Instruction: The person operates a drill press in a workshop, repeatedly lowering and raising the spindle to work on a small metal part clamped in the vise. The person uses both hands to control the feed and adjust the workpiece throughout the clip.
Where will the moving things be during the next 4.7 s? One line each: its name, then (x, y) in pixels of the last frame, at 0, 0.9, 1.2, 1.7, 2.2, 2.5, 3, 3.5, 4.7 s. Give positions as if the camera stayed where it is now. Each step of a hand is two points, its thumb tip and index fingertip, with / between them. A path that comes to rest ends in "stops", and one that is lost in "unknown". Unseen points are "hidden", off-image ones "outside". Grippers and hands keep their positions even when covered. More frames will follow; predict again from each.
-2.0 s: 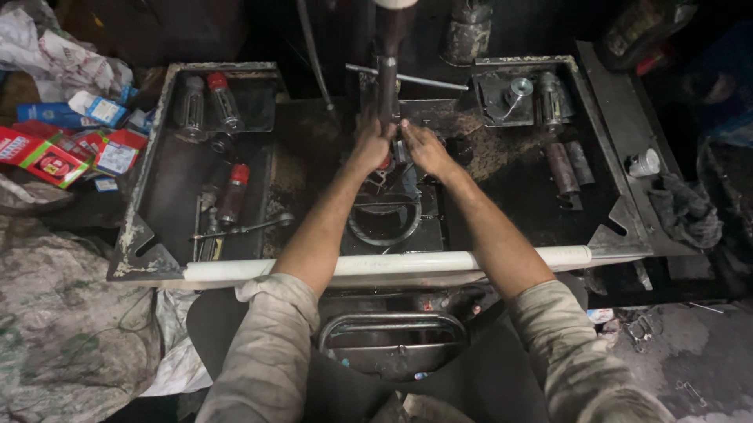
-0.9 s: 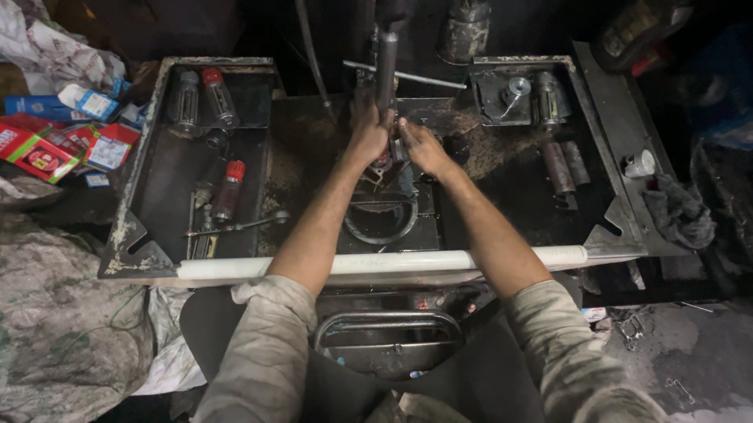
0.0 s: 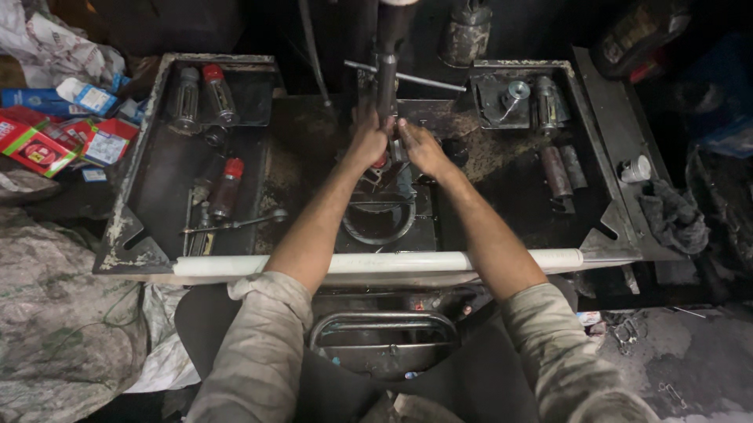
dark metal spindle shaft with red tip: (386, 89) (385, 101) (386, 97) (389, 71) (386, 98) (387, 99) (390, 71) (386, 98) (388, 91)
left hand: (397, 114)/(387, 86) (395, 130)/(385, 106) (395, 125)/(386, 103) (397, 106)/(388, 86) (392, 132)/(393, 121) (394, 131)/(387, 107) (396, 109)/(385, 87) (391, 131)/(387, 113) (395, 127)/(388, 107)
right hand: (400, 118)/(389, 127) (398, 119)/(392, 124) (398, 119)/(388, 128) (400, 121)/(393, 130) (395, 119)/(389, 126) (397, 120)/(389, 126) (401, 116)/(408, 109) (395, 116)/(400, 112) (399, 121)/(392, 122)

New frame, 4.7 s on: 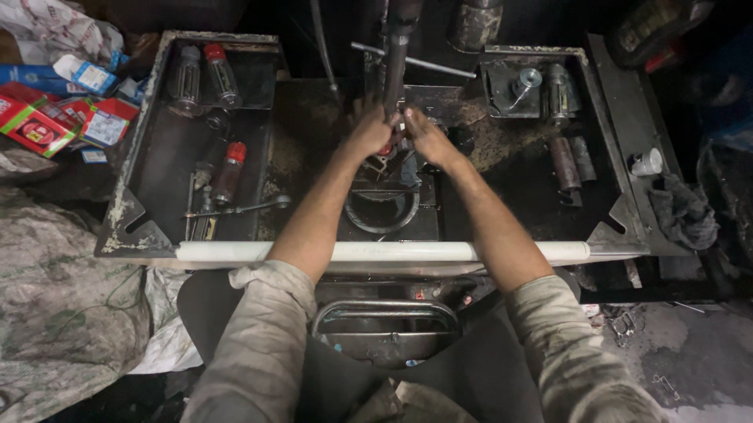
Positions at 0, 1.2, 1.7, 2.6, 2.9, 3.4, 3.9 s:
dark metal spindle shaft with red tip: (395, 75) (395, 66) (391, 90) (395, 68) (392, 87) (395, 65) (399, 62)
left hand: (402, 113)/(395, 92) (394, 99)/(392, 78) (397, 106)/(385, 88) (394, 92)/(398, 85) (394, 104)/(398, 100) (391, 88)/(401, 85) (403, 96)/(407, 96)
right hand: (406, 107)/(398, 108) (405, 102)/(402, 100) (407, 104)/(398, 109) (406, 105)/(401, 105) (406, 107)/(399, 108) (407, 106)/(400, 108) (396, 117)/(390, 94)

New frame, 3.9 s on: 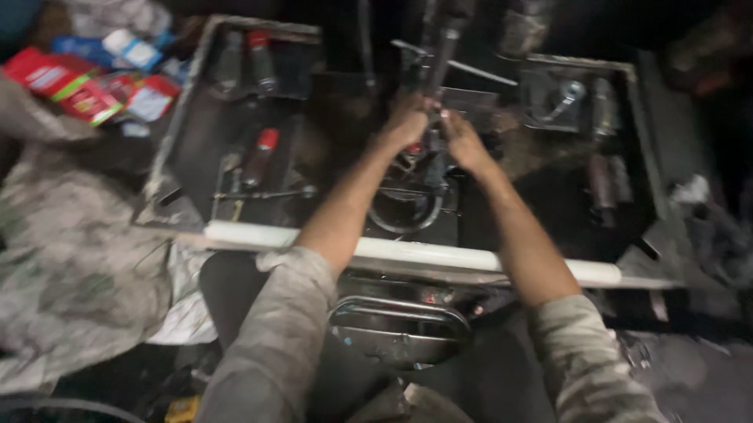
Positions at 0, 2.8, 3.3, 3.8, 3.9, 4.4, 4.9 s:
dark metal spindle shaft with red tip: (440, 63) hidden (435, 92) stops
right hand: (432, 119)/(428, 95) (430, 111)/(421, 111) (431, 119)/(434, 105) (436, 116)/(437, 105) stops

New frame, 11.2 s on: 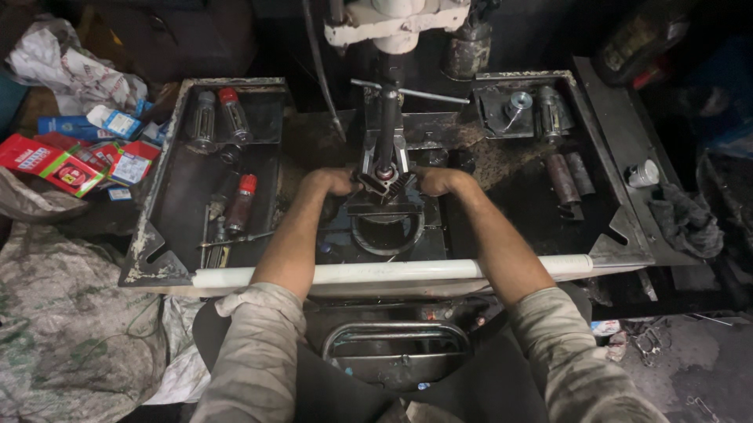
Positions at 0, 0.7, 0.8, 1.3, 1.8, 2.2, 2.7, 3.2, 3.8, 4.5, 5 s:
dark metal spindle shaft with red tip: (387, 127) (387, 127) (387, 127) (387, 127) (387, 127) (387, 127) (387, 126) (387, 99) (389, 128) (390, 104) (387, 124)
left hand: (369, 189)/(364, 170) (370, 190)/(365, 170) (370, 189)/(364, 169) (370, 189)/(366, 168) (369, 178)/(363, 170) (389, 152)/(386, 128) (389, 148)/(386, 126) (389, 142)/(385, 117) (387, 170)/(388, 148) (390, 159)/(390, 116) (394, 177)/(391, 136)
right hand: (418, 188)/(399, 165) (411, 188)/(399, 163) (411, 188)/(399, 163) (412, 189)/(401, 164) (418, 182)/(406, 159) (410, 134)/(398, 128) (416, 126)/(392, 132) (411, 125)/(391, 125) (406, 141)/(394, 150) (422, 128)/(399, 122) (410, 135)/(394, 142)

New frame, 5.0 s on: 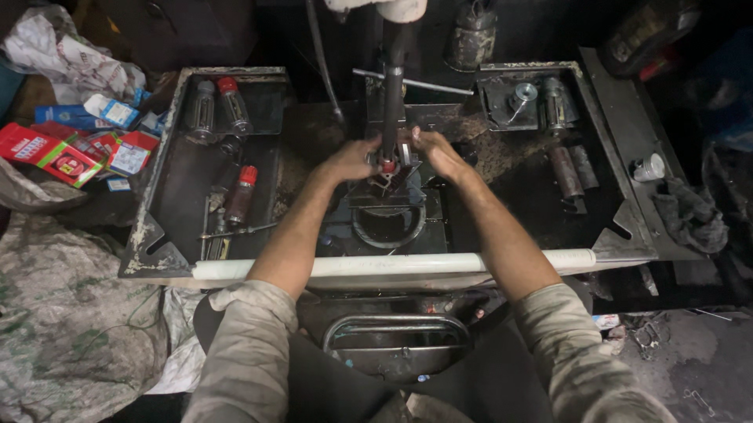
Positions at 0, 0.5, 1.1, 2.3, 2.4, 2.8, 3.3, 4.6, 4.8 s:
dark metal spindle shaft with red tip: (392, 113) (391, 116) (393, 98) (393, 92) (393, 98) (391, 118) (391, 106) (392, 108) (391, 98)
left hand: (396, 170)/(393, 128) (396, 171)/(396, 127) (385, 160)/(390, 116) (392, 154)/(388, 103) (393, 158)/(388, 105) (383, 178)/(392, 128) (393, 165)/(391, 112) (397, 162)/(393, 119) (398, 150)/(388, 103)
right hand: (412, 127)/(395, 135) (409, 131)/(394, 135) (420, 126)/(399, 122) (431, 123)/(404, 108) (424, 123)/(402, 111) (411, 137)/(397, 136) (413, 132)/(398, 122) (414, 130)/(400, 121) (420, 128)/(404, 106)

